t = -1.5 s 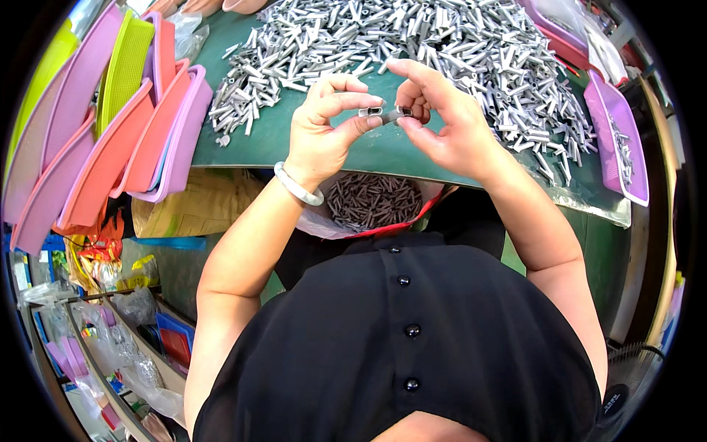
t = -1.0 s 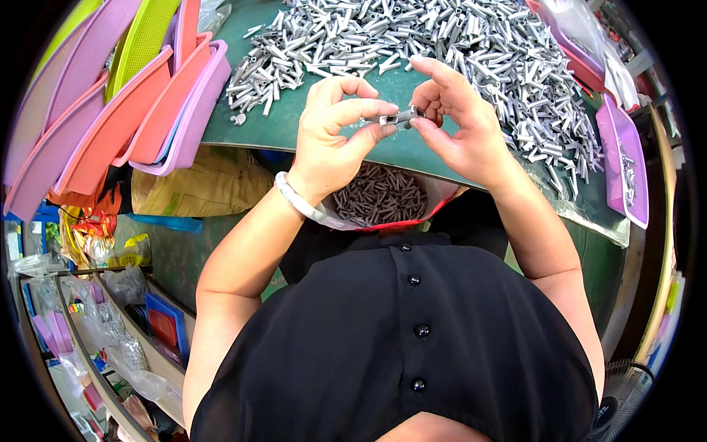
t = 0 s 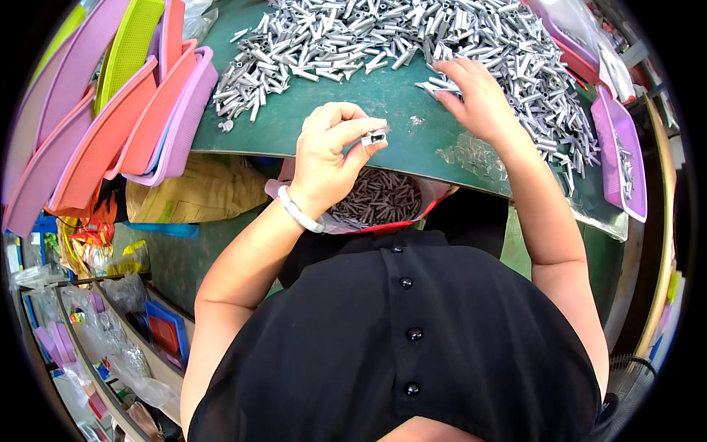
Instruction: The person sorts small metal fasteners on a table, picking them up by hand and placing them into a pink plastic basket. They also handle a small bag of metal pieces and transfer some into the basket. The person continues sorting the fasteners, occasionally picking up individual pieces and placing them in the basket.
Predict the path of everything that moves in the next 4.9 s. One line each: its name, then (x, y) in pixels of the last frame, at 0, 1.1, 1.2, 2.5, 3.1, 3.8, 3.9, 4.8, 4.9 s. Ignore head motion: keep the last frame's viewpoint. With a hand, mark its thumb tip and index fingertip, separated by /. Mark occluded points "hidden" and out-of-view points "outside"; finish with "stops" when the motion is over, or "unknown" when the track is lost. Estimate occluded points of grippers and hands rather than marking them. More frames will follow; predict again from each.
small grey metal tube: (433, 86) (428, 73) (424, 78) (352, 121) (355, 129) hidden hidden hidden hidden
small grey metal tube: hidden hidden hidden (434, 83) (429, 88) (423, 127) (422, 125) (377, 198) hidden
left hand: (373, 144)/(381, 123) (377, 156)/(370, 128) (379, 144)/(373, 116) (349, 136)/(341, 114) (348, 152)/(343, 134) (414, 137)/(412, 124) (414, 135)/(413, 121) (376, 203)/(377, 191) (381, 198)/(381, 185)
right hand: (441, 95)/(436, 67) (438, 90)/(425, 50) (434, 96)/(417, 54) (442, 93)/(432, 66) (435, 104)/(427, 68) (423, 139)/(425, 91) (429, 138)/(430, 91) (473, 112)/(480, 81) (474, 112)/(479, 83)

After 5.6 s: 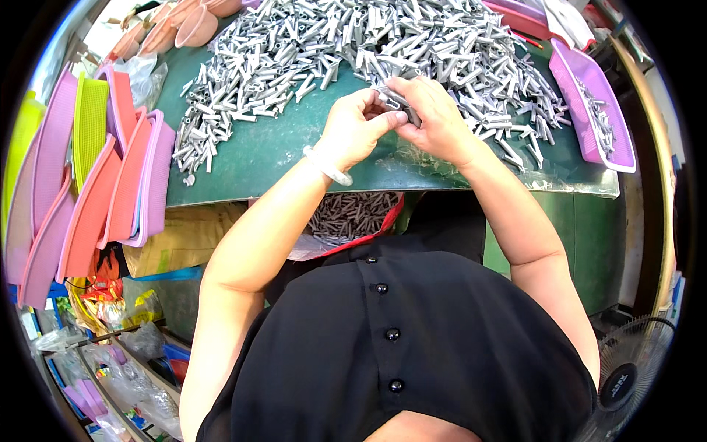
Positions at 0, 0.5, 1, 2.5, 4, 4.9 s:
small grey metal tube: (392, 103) (377, 125) (353, 144) (364, 158) hidden hidden
small grey metal tube: hidden hidden hidden (411, 153) (376, 134) (335, 157)
left hand: (401, 118)/(393, 110) (382, 130)/(382, 118) (361, 150)/(353, 133) (353, 165)/(356, 155) (363, 151)/(367, 120) (316, 163)/(319, 126)
right hand: (398, 124)/(390, 85) (414, 121)/(407, 91) (410, 141)/(402, 115) (423, 156)/(406, 130) (405, 146)/(385, 125) (380, 159)/(342, 141)

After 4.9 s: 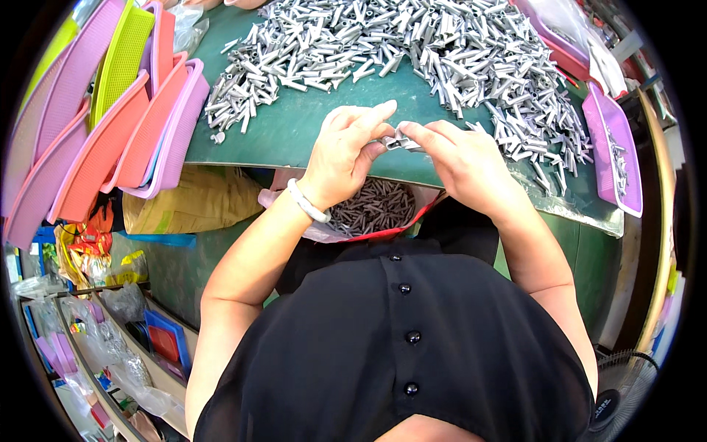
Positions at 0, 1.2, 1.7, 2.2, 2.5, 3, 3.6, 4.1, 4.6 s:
small grey metal tube: (398, 141) (400, 155) hidden hidden hidden hidden hidden hidden hidden
small grey metal tube: hidden (451, 158) (436, 154) (428, 148) (423, 144) (401, 143) (378, 152) hidden hidden
small grey metal tube: hidden hidden hidden hidden hidden hidden (474, 132) (448, 124) (429, 131)
left hand: (374, 144)/(394, 107) (386, 159)/(385, 149) (406, 173)/(423, 147) (416, 158)/(427, 147) (407, 159)/(417, 146) (395, 150)/(393, 138) (370, 155)/(370, 146) (400, 165)/(400, 131) (429, 141)/(417, 127)
right hand: (438, 154)/(409, 128) (432, 137)/(420, 115) (438, 107)/(409, 110) (440, 108)/(406, 117) (448, 100)/(399, 115) (457, 125)/(461, 105) (487, 143)/(481, 130) (454, 140)/(441, 120) (430, 146)/(417, 118)

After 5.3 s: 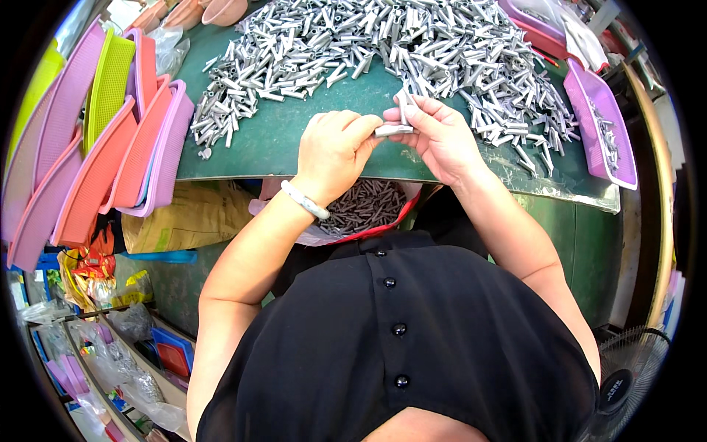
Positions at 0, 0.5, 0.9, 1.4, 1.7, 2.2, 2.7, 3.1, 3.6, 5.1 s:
small grey metal tube: (392, 130) (359, 135) (355, 135) hidden hidden hidden hidden hidden hidden hidden
small grey metal tube: (403, 107) (402, 115) (401, 117) (382, 140) (397, 145) (445, 107) hidden hidden hidden hidden
left hand: (374, 139)/(376, 124) (359, 139)/(363, 120) (358, 143)/(359, 124) (367, 162)/(358, 143) (377, 154)/(375, 140) (379, 160)/(373, 138) (400, 160)/(402, 143) (422, 148)/(424, 130) (451, 128)/(429, 124) (404, 146)/(390, 139)
right hand: (408, 106)/(396, 102) (410, 114)/(391, 104) (403, 124)/(391, 109) (386, 150)/(368, 130) (397, 153)/(377, 129) (460, 120)/(451, 106) (559, 126)/(568, 97) (474, 145)/(479, 109) (463, 150)/(465, 126) (464, 134)/(470, 122)

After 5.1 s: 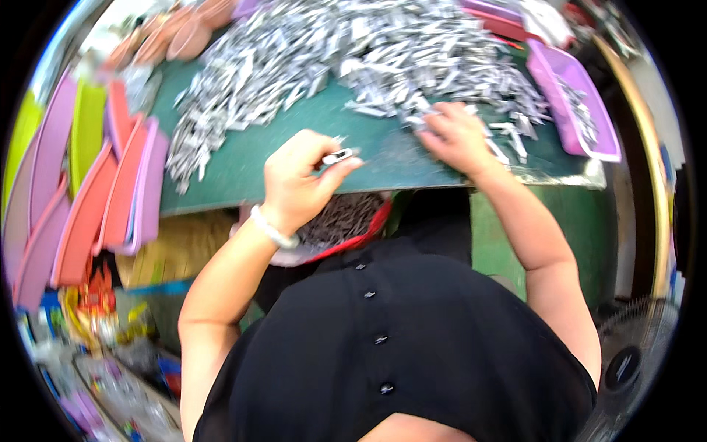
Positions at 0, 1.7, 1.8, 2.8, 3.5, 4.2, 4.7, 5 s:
handful of grey metal tubes: (425, 116) (383, 105) (385, 105) (388, 115) (387, 118) (361, 133) (376, 125) (384, 117)
small grey metal tube: hidden (345, 92) (345, 91) (336, 129) (308, 168) hidden hidden hidden
small grey metal tube: hidden hidden hidden hidden hidden (346, 138) (337, 108) (328, 129)
left hand: (354, 160)/(338, 156) (338, 93)/(336, 91) (337, 93)/(336, 91) (326, 138)/(330, 116) (314, 178)/(307, 168) (351, 148)/(346, 140) (339, 119)/(334, 107) (333, 139)/(326, 119)
right hand: (423, 134)/(428, 121) (391, 81)/(368, 88) (392, 81)/(370, 88) (396, 86)/(370, 101) (392, 90)/(367, 105) (360, 105)/(342, 122) (377, 102)/(358, 114) (387, 91)/(366, 103)

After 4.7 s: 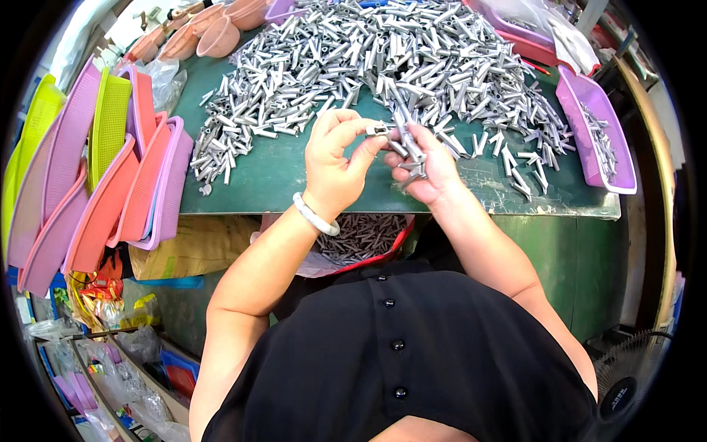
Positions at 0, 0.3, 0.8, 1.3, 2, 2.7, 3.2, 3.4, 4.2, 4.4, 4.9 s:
handful of grey metal tubes: (410, 147) (419, 140) (417, 145) (405, 156) (423, 152) (409, 155) (391, 152) (396, 150) (406, 147) (404, 149) (382, 149)
small grey metal tube: (377, 129) (367, 151) (346, 191) hidden hidden hidden hidden hidden hidden hidden hidden
small grey metal tube: hidden hidden hidden (362, 131) (353, 169) (347, 219) hidden hidden hidden hidden hidden
small grey metal tube: hidden hidden hidden hidden hidden hidden hidden (389, 150) (352, 156) (347, 158) hidden
left hand: (378, 140)/(374, 128) (371, 161)/(366, 141) (347, 199)/(343, 186) (382, 140)/(386, 131) (361, 180)/(344, 156) (358, 226)/(343, 205) (398, 157)/(392, 158) (394, 157)/(390, 157) (344, 167)/(339, 155) (338, 168)/(333, 157) (385, 204)/(384, 176)
right hand: (412, 124)/(392, 134) (424, 114)/(402, 124) (419, 116)/(393, 130) (401, 118)/(373, 137) (424, 119)/(402, 131) (410, 120)/(387, 133) (394, 116)/(370, 124) (403, 112)/(378, 119) (410, 112)/(384, 120) (407, 113)/(382, 121) (383, 119)/(362, 129)

